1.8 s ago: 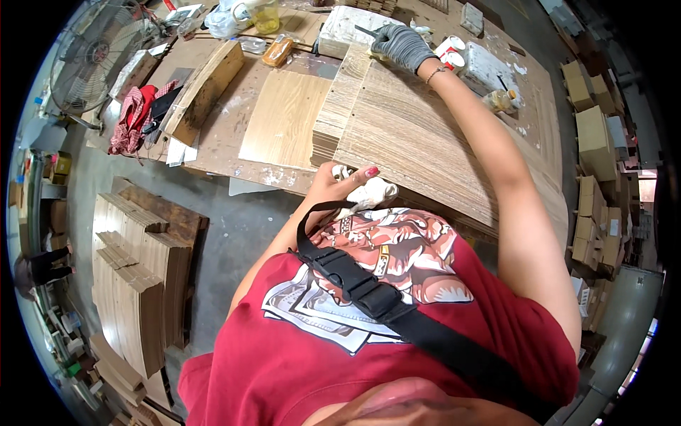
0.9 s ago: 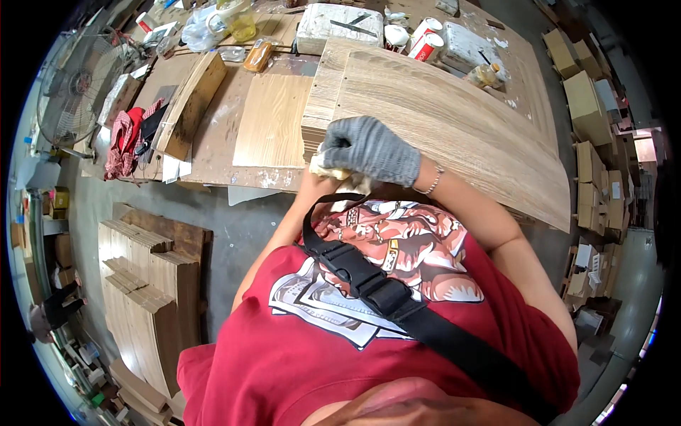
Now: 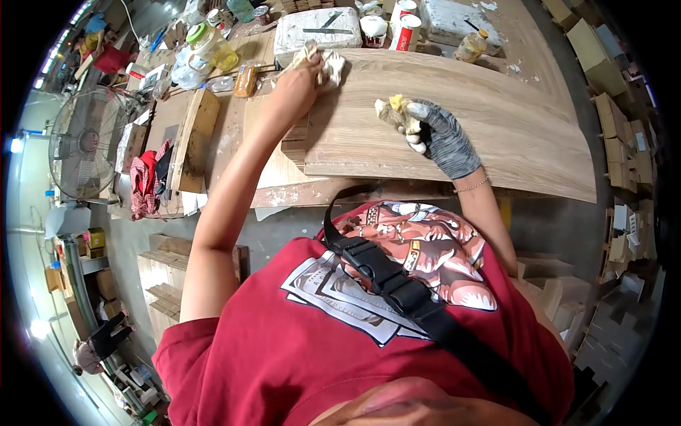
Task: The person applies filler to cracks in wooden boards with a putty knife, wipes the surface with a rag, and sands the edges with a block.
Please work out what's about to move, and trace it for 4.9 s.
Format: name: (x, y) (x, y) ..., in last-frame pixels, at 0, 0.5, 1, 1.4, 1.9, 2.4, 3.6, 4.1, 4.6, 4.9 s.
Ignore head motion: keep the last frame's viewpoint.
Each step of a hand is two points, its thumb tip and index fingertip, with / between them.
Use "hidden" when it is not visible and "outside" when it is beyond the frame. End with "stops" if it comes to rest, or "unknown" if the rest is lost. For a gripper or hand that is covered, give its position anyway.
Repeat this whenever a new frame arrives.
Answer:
crumpled off-white rag: (321, 65) (297, 93) (305, 74) (309, 79) (313, 130) (267, 122) (293, 141) stops
yellowish lump of filler: (398, 115) (387, 122) (394, 121) (396, 120) (404, 111) (392, 80) (500, 103) (502, 103) (496, 103) (502, 123)
left hand: (325, 82)/(322, 67) (302, 110)/(301, 105) (296, 94)/(310, 74) (298, 98)/(317, 83) (305, 165)/(327, 149) (277, 118)/(268, 113) unknown
right hand: (415, 106)/(406, 115) (403, 113)/(397, 127) (411, 113)/(399, 120) (414, 111)/(403, 118) (425, 104)/(413, 110) (419, 89)/(401, 82) (511, 108)/(492, 91) (519, 114)/(498, 95) (511, 113)/(497, 94) (513, 134)/(501, 114)

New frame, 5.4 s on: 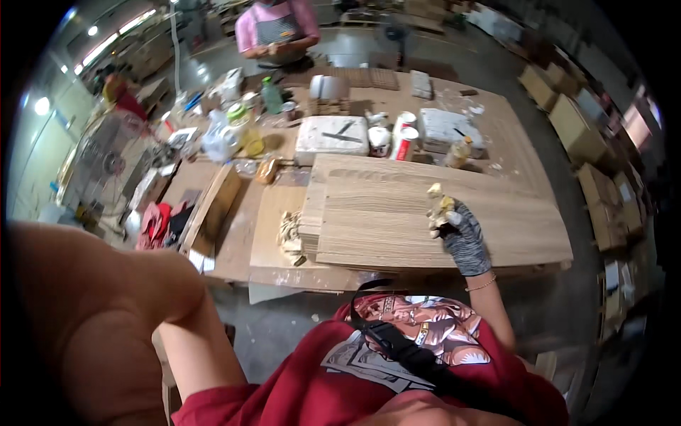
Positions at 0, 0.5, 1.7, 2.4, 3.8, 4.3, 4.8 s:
yellowish lump of filler: (441, 209) (442, 209) (371, 199) (374, 200) (340, 112) (305, 134) (298, 128)
red and white Pepsi cup: (404, 145) (404, 145) (404, 145) (412, 146) (364, 116) (328, 131) (329, 128)
right hand: (450, 213)/(437, 202) (451, 213)/(440, 202) (404, 143)/(412, 135) (403, 133)/(406, 124) (402, 118)/(400, 124) (365, 179)/(360, 176) (371, 167)/(370, 168)

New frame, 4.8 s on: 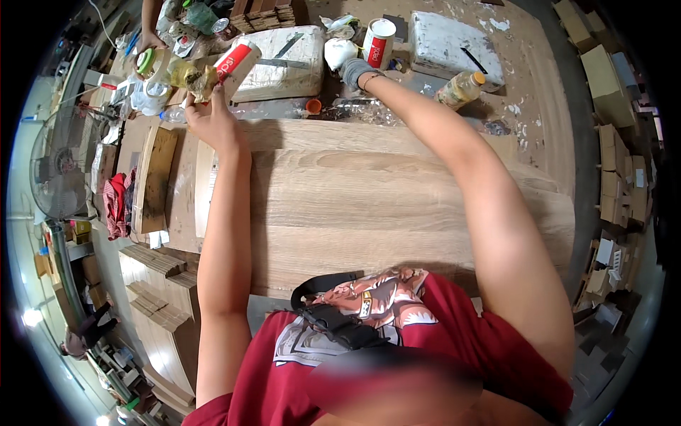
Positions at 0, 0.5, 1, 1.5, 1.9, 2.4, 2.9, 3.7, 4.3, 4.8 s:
yellowish lump of filler: (194, 77) (236, 53) (284, 48) (307, 61) (308, 55) (311, 61) (306, 66) (322, 61) (303, 63) (334, 32)
red and white Pepsi cup: (233, 66) (273, 46) (307, 63) (317, 82) (322, 80) (322, 83) (317, 92) (333, 86) (323, 91) (353, 71)
small metal scraper: hidden hidden hidden hidden hidden hidden (396, 62) (418, 65) (334, 45) hidden
left hand: (217, 83)/(198, 85) (252, 60)/(228, 56) (295, 65)/(268, 46) (308, 78)/(293, 55) (308, 76)/(297, 52) (307, 80)/(295, 57) (305, 82)/(290, 62) (320, 75)/(306, 54) (305, 78)/(293, 64) (337, 50)/(328, 38)
right hand: (345, 75)/(345, 76) (359, 99)/(361, 92) (366, 62)/(374, 60) (392, 64)/(395, 64) (390, 58)/(393, 57) (391, 61)/(395, 58) (403, 56)/(402, 62) (425, 61)/(420, 56) (355, 42)/(354, 43) (385, 36)/(368, 24)

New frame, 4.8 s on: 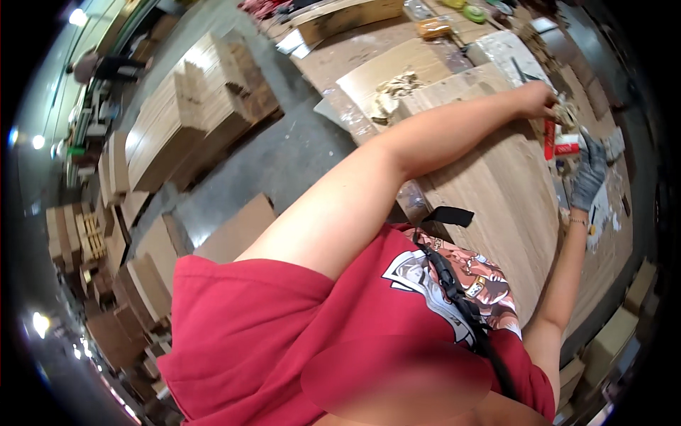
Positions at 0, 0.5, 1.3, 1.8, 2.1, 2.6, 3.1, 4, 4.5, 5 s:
yellowish lump of filler: (563, 110) (564, 116) (545, 118) (543, 114) (543, 115) (539, 103) (547, 102) (518, 44) (514, 51) (534, 63)
red and white Pepsi cup: (548, 136) (550, 141) (529, 135) (527, 133) (528, 133) (521, 125) (528, 125) (524, 75) (515, 82) (533, 95)
small metal scraper: hidden hidden (568, 132) (559, 119) (564, 121) hidden hidden hidden hidden hidden
left hand: (554, 118)/(555, 107) (557, 125)/(554, 113) (536, 116)/(541, 108) (535, 113)/(538, 106) (536, 115)/(540, 109) (527, 106)/(532, 99) (538, 105)/(537, 102) (520, 62)/(506, 42) (513, 68)/(503, 53) (531, 77)/(526, 68)
right hand: (584, 147)/(584, 132) (582, 160)/(581, 146) (575, 139)/(572, 135) (560, 140)/(562, 127) (565, 146)/(568, 129) (559, 128)/(557, 121) (558, 134)/(562, 125) (524, 135)/(521, 134) (502, 138)/(497, 128) (528, 133)/(525, 134)

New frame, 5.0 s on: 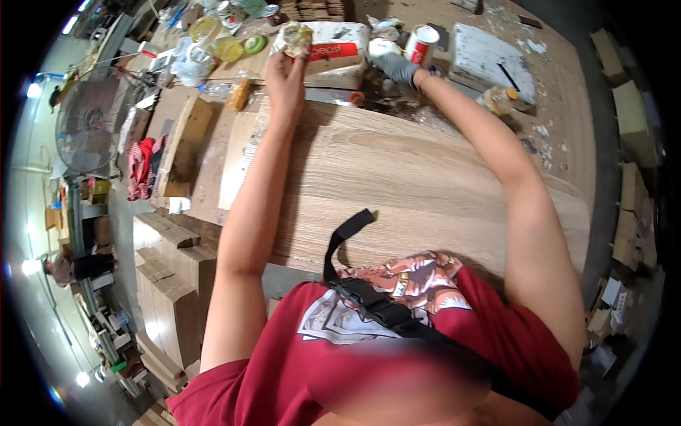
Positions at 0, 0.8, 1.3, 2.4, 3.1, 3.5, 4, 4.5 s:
yellowish lump of filler: (295, 39) (330, 47) (341, 47) (499, 133) (511, 158) (577, 205) (574, 197) (573, 195)
red and white Pepsi cup: (330, 55) (405, 67) (395, 75) (411, 63) stops
long wood-grain board: (420, 186) (420, 186) (420, 186) (420, 186) (420, 186) (469, 210) (476, 194) (474, 195)
left hand: (304, 54)/(297, 50) (327, 66)/(317, 48) (338, 66)/(327, 44) unknown
right hand: (371, 76)/(373, 78) (409, 49)/(416, 42) (388, 46)/(396, 36) (515, 140)/(501, 128) (524, 163)/(517, 151) (585, 211)/(579, 197) (587, 196)/(577, 188) (580, 195)/(573, 188)

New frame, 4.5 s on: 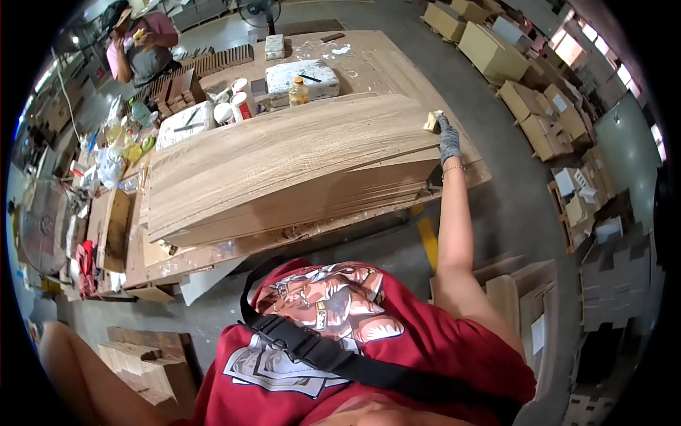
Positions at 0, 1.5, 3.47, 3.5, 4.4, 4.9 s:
yellowish lump of filler: (434, 121) (439, 119) (458, 133) (464, 133) (436, 120) (455, 111)
long wood-grain board: (293, 154) (269, 151) (277, 155) (282, 149) (289, 154) (218, 175)
right hand: (436, 113)/(432, 118) (443, 110)/(439, 113) (460, 126)/(454, 124) (465, 130)/(460, 126) (443, 109)/(435, 115) (461, 107)/(454, 108)

